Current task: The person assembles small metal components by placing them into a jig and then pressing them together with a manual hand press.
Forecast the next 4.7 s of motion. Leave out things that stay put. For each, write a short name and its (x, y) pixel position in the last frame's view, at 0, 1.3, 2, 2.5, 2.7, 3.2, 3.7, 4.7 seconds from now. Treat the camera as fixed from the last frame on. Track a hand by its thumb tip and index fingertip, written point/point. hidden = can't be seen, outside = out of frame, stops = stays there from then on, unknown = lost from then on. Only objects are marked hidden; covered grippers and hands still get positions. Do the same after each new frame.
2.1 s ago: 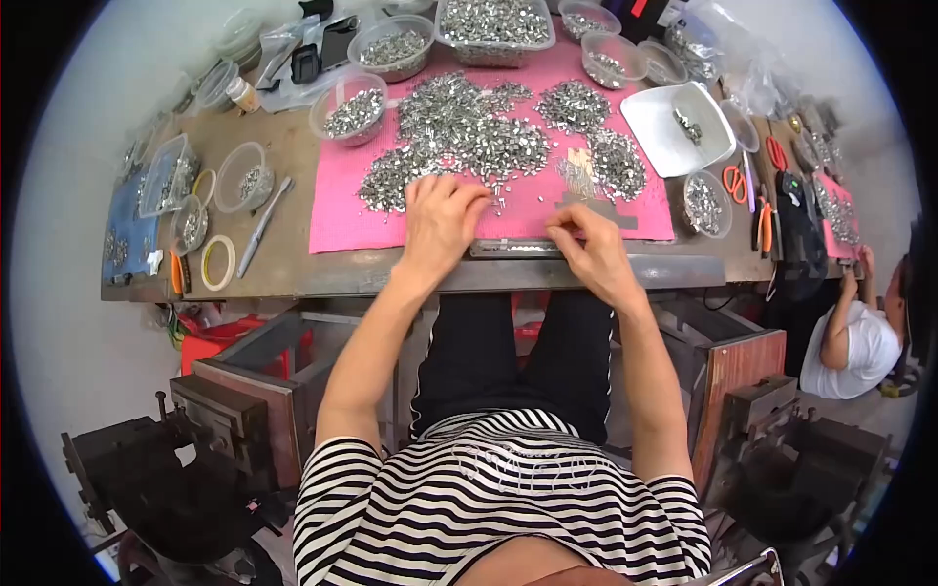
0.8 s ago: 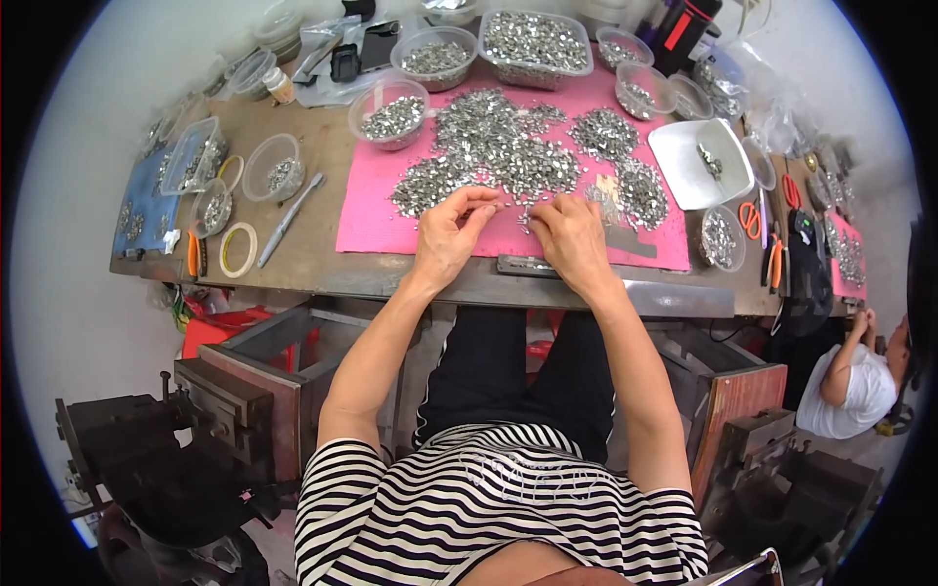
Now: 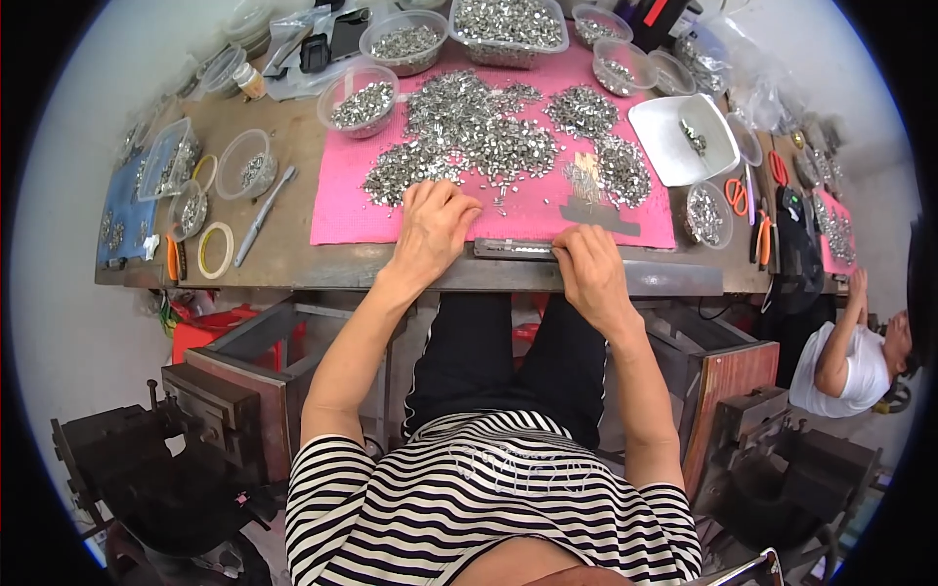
left hand: (472, 212)/(475, 207) (496, 206)/(502, 203) (495, 201)/(495, 189) (501, 195)/(502, 187) (500, 190)/(509, 182) (236, 168)/(234, 161) (477, 114)/(481, 89) (531, 210)/(532, 207)
right hand: (559, 251)/(562, 244) (611, 235)/(608, 228) (612, 236)/(608, 230) (613, 235)/(609, 230) (617, 237)/(612, 229) (611, 234)/(607, 227) (533, 113)/(528, 106) (569, 220)/(567, 215)

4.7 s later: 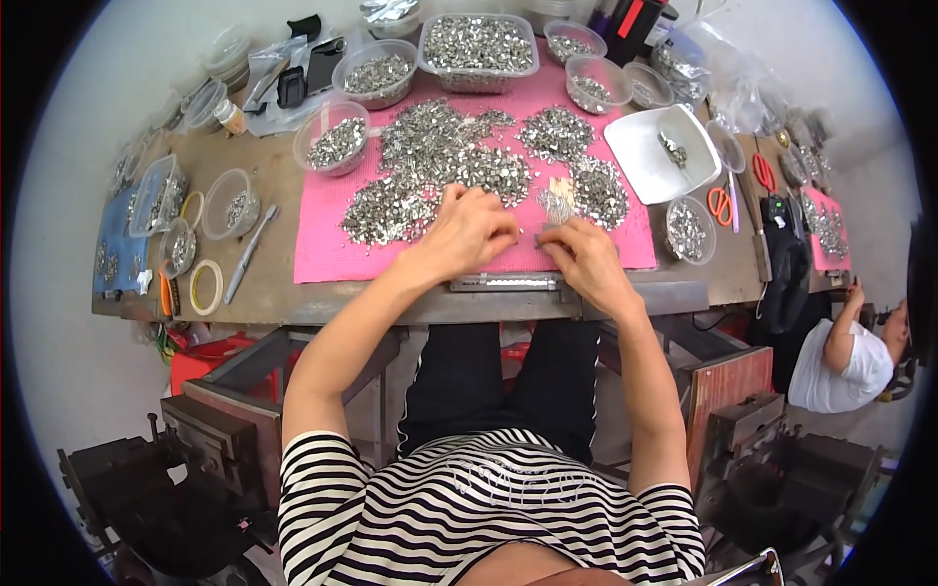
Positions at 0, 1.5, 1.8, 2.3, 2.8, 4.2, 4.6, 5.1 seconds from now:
left hand: (509, 239)/(510, 236) (533, 276)/(535, 269) (530, 283)/(534, 273) (523, 284)/(532, 265) (498, 285)/(509, 275) (490, 138)/(495, 135) (511, 238)/(510, 234) (510, 246)/(507, 239)
right hand: (547, 247)/(545, 242) (569, 276)/(570, 262) (573, 274)/(571, 264) (547, 281)/(550, 273) (547, 90)/(544, 90) (506, 140)/(510, 136) (541, 241)/(548, 240) (546, 245)/(551, 237)

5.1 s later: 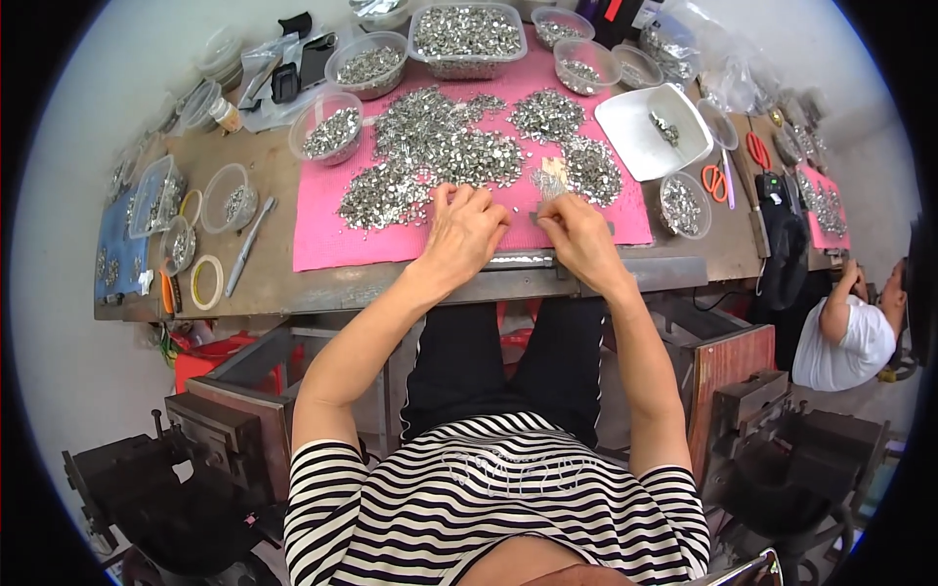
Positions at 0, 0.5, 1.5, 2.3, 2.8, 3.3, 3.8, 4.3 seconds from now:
left hand: (504, 226)/(501, 219) (522, 251)/(524, 246) (524, 265)/(524, 246) (552, 211)/(550, 207) (547, 216)/(544, 209) (524, 256)/(519, 251) stops
right hand: (540, 222)/(545, 215) (567, 240)/(570, 234) (544, 258)/(547, 250) (587, 255)/(585, 245) (568, 215)/(574, 211) (547, 256)/(551, 253) (545, 258)/(545, 249) (563, 204)/(569, 202)

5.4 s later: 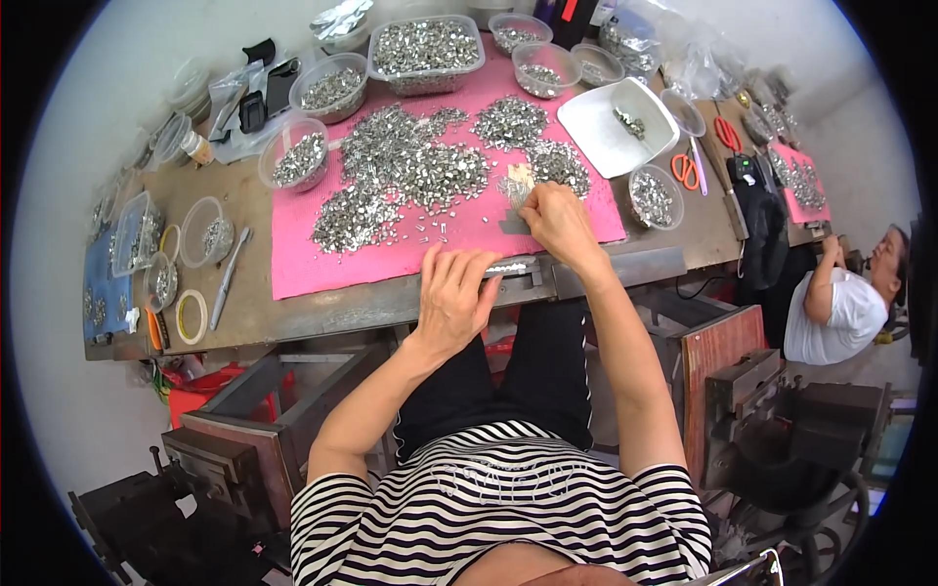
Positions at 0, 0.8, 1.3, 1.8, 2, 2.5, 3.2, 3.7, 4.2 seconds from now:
hinged metal jig bar: (497, 270) (490, 270) (491, 271) (498, 265) (486, 269) (481, 269) (467, 268) (476, 267) (478, 269)
left hand: (493, 279)/(495, 255) (490, 279)/(489, 254) (489, 280)/(488, 256) (489, 273)/(489, 251) (475, 283)/(455, 247) (435, 288)/(421, 261) (421, 286)/(408, 261) (429, 285)/(414, 261) (433, 289)/(418, 263)
right hand: (524, 208)/(533, 207) (518, 261)/(514, 257) (514, 270)/(513, 265) (523, 264)/(523, 247) (537, 283)/(542, 243) (527, 266)/(532, 247) (521, 288)/(516, 246) (521, 259)/(524, 247) (525, 259)/(527, 250)

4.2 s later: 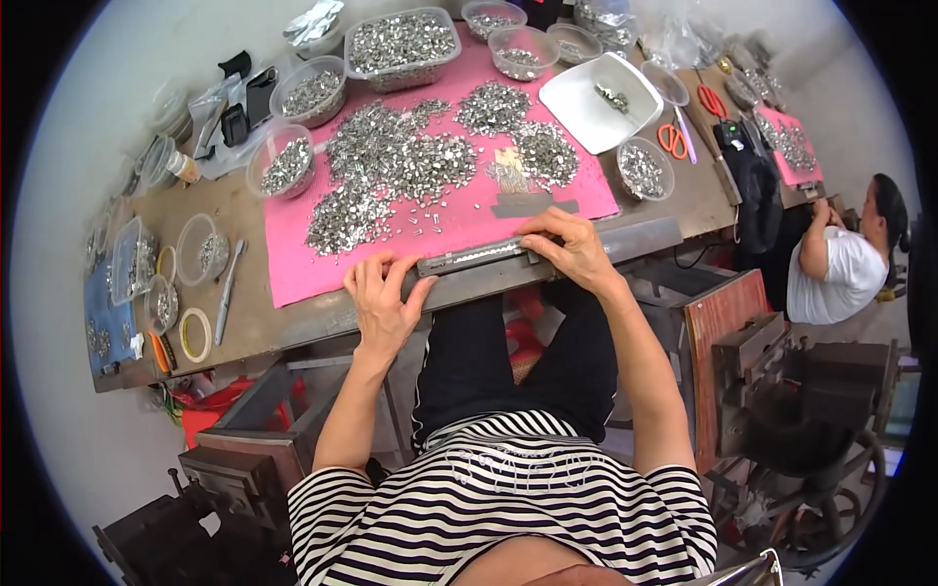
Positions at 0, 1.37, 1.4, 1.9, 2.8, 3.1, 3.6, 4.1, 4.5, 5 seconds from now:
hinged metal jig bar: (473, 256) (751, 354) (750, 354) (754, 352) (750, 365) (752, 366) (753, 369) (749, 371) (760, 370) (753, 364)
left hand: (431, 281)/(414, 256) (758, 321)/(767, 322) (757, 322)/(766, 322) (740, 372)/(755, 333) (727, 396)/(762, 352) (730, 397)/(765, 352) (731, 401)/(764, 354) (726, 401)/(755, 354) (733, 398)/(766, 352) (730, 395)/(762, 349)
right hand: (520, 242)/(520, 233) (718, 376)/(734, 393) (717, 373)/(734, 391) (763, 479)/(781, 486) unknown

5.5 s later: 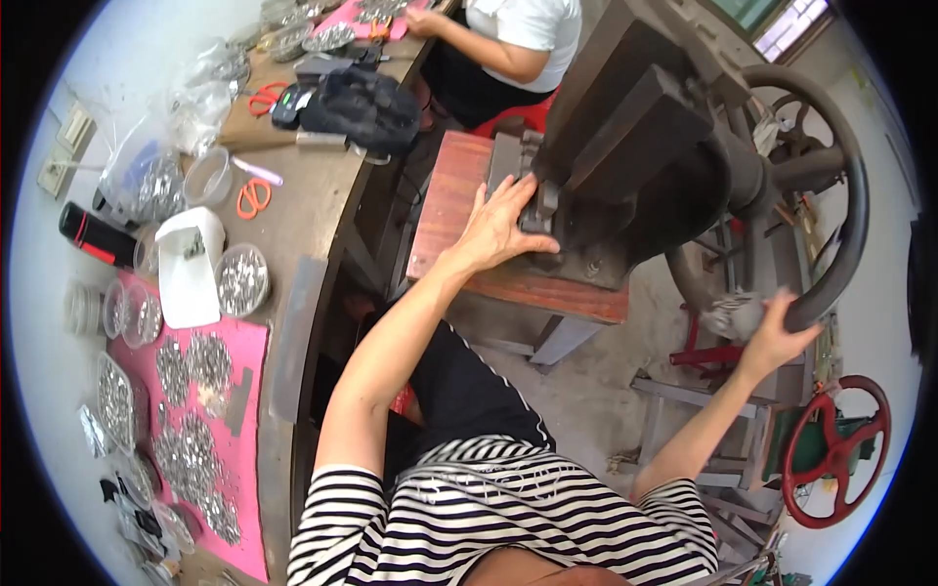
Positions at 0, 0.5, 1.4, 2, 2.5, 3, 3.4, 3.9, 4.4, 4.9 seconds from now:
hinged metal jig bar: (533, 208) (537, 200) (304, 411) (270, 445) (271, 461) (275, 455) (270, 458) (273, 456) (274, 453) (273, 491)
large dark hand press wheel: (762, 193) (769, 199) (690, 423) stops
left hand: (552, 248)/(530, 175) (532, 183)/(540, 136) (314, 429)/(290, 427) (272, 461)/(252, 454) (282, 526)/(263, 521) (279, 516)/(296, 504) (286, 478)/(262, 480) (285, 469)/(256, 470) (285, 469)/(256, 470) (263, 413)/(232, 399)
right hand: (799, 271)/(813, 279) (864, 156)/(870, 137) (332, 366)/(315, 358) (286, 418)/(256, 408) (287, 420)/(260, 405) (288, 419)/(261, 405) (269, 412)/(255, 410) (217, 358)/(210, 360) (259, 420)/(252, 413) (208, 309)/(194, 290)

